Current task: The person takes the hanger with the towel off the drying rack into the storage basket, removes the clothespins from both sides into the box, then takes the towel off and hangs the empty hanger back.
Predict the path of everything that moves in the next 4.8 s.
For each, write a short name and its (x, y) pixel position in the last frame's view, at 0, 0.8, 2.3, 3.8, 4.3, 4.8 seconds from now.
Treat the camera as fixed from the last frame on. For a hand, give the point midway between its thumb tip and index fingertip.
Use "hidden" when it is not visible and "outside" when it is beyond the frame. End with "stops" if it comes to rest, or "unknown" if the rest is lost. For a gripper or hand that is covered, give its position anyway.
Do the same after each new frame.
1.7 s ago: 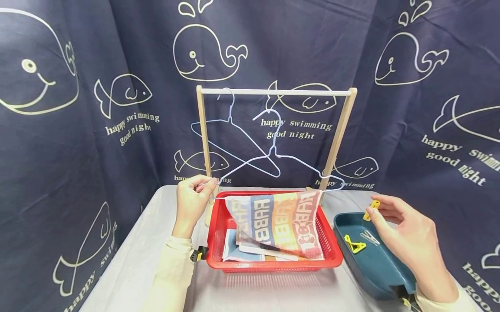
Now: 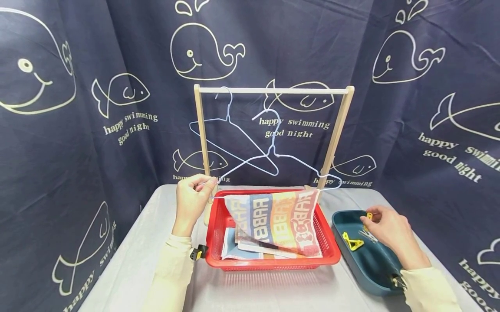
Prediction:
yellow clothespin: (368, 219) (362, 253) (362, 253) hidden hidden hidden
right hand: (371, 217) (373, 221) (342, 205) (318, 198) (314, 198) (311, 203)

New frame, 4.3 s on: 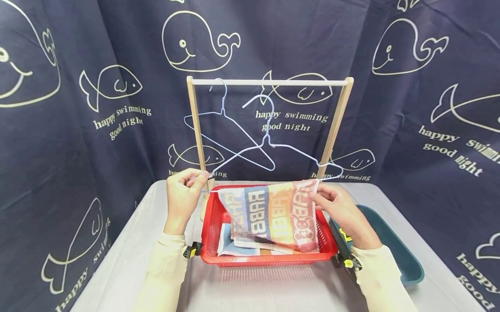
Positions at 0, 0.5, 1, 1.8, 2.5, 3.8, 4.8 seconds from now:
light blue wire hanger: (266, 146) (267, 145) (265, 145) (265, 145) (263, 143) (257, 136) (261, 140)
right hand: (312, 193) (308, 199) (304, 204) (303, 216) (304, 223) (300, 227) (306, 207)

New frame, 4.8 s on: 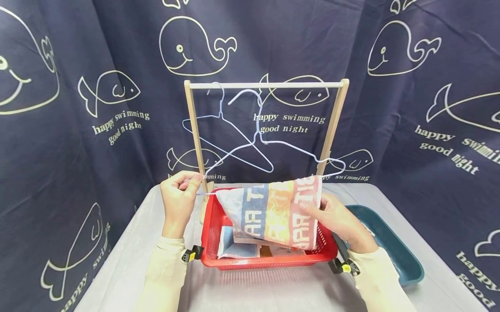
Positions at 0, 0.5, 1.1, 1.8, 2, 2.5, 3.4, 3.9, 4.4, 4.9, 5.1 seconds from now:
right hand: (304, 208) (306, 202) (304, 201) (303, 209) (303, 214) (304, 222) (304, 232) (301, 226) (306, 207) (309, 198) (308, 198)

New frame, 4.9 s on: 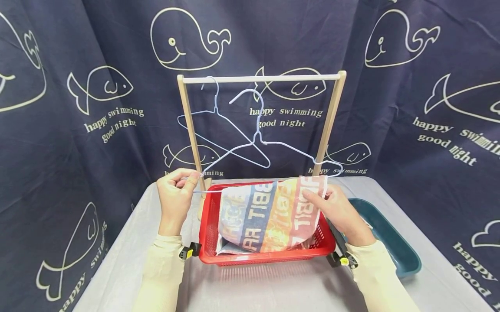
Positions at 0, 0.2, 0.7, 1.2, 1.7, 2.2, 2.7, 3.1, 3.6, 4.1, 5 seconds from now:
light blue wire hanger: (258, 143) (259, 144) (257, 143) (255, 141) (250, 136) (251, 137) (253, 136) (255, 138) (258, 141) (264, 146) (276, 155)
striped lettered towel: (270, 216) (270, 217) (269, 216) (268, 216) (267, 213) (268, 215) (266, 236) stops
left hand: (203, 173) (203, 174) (202, 173) (200, 172) (197, 172) (198, 172) (200, 171) (202, 172) (203, 174) (207, 176) (218, 178)
right hand: (307, 193) (306, 193) (303, 195) (301, 202) (298, 209) (299, 215) (301, 225) (312, 211) (337, 190) (355, 171) (335, 179)

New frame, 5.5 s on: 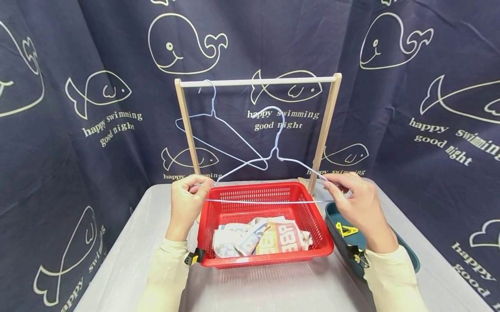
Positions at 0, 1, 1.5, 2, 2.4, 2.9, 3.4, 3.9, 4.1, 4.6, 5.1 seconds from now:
light blue wire hanger: (275, 158) (277, 158) (287, 155) (320, 138) (345, 129) (352, 126) (344, 129) (338, 133) (332, 136) (324, 138) (321, 126)
left hand: (217, 182) (220, 182) (210, 174) (185, 165) (184, 164) (187, 155) (194, 150) (202, 156) stops
right hand: (330, 182) (333, 182) (345, 179) (379, 171) (403, 169) (410, 169) (402, 169) (393, 172) (388, 173) (380, 174) (383, 157)

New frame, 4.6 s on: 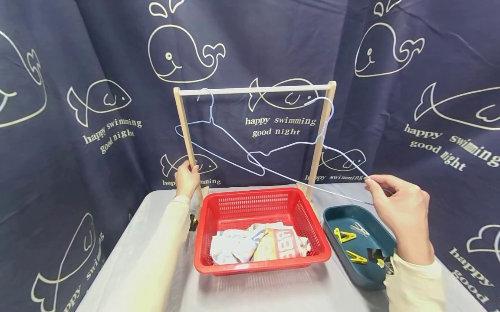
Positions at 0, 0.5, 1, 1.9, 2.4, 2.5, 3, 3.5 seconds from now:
light blue wire hanger: (320, 144) (316, 132) (306, 118) (290, 104) (286, 111) (286, 112) (287, 122) (293, 124)
right hand: (375, 179) (377, 162) (366, 142) (348, 122) (339, 131) (338, 133) (335, 144) (338, 149)

